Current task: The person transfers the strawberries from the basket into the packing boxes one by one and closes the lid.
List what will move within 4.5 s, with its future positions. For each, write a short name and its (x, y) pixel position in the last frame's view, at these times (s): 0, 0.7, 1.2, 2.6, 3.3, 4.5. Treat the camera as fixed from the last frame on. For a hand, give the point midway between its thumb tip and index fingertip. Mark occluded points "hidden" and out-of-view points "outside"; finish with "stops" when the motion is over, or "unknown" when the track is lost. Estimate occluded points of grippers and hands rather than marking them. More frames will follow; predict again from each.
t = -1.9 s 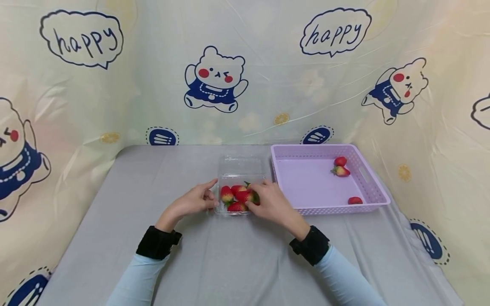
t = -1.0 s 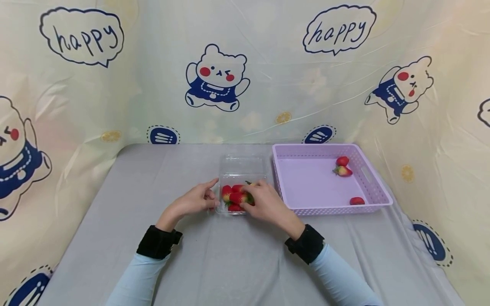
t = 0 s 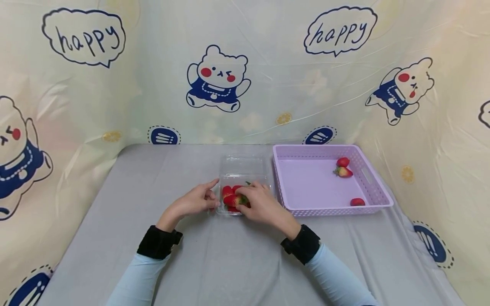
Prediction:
right hand: (228, 203) (230, 202) (232, 202) (239, 199) (254, 182) (300, 155)

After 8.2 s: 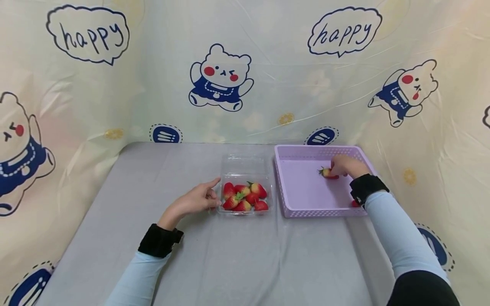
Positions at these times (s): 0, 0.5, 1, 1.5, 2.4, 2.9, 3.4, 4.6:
red and yellow strawberry with green leaves: (329, 173) (329, 173) (327, 173) (327, 171) (321, 163) (320, 165) (317, 167) (309, 168)
right hand: (324, 174) (320, 174) (320, 174) (319, 174) (316, 166) (313, 166) (311, 168) (303, 170)

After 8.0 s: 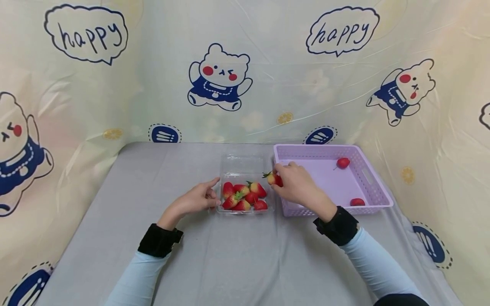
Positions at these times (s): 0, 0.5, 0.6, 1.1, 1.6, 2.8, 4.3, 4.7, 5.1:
red and yellow strawberry with green leaves: (274, 179) (269, 182) (267, 183) (261, 188) (259, 192) stops
right hand: (265, 181) (260, 185) (259, 186) (253, 190) (251, 194) (251, 192) (248, 196) (250, 193) (258, 188)

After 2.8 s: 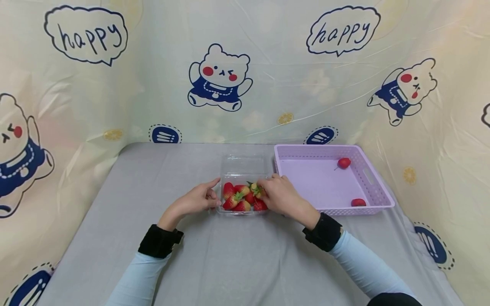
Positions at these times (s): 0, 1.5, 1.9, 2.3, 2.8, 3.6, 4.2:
right hand: (252, 193) (249, 196) (250, 194) (258, 188) (269, 183) (284, 181) (293, 183)

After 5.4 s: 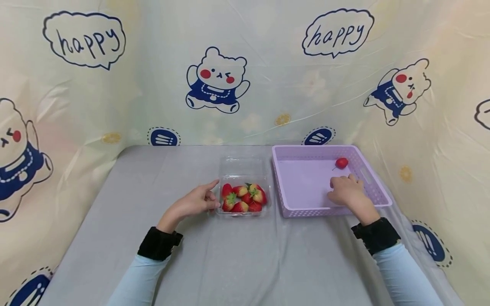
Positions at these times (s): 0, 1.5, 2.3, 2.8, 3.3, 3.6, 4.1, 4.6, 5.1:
right hand: (324, 192) (344, 200) (347, 200) (338, 200) (333, 199) (325, 196) (323, 197) (321, 197) (315, 194)

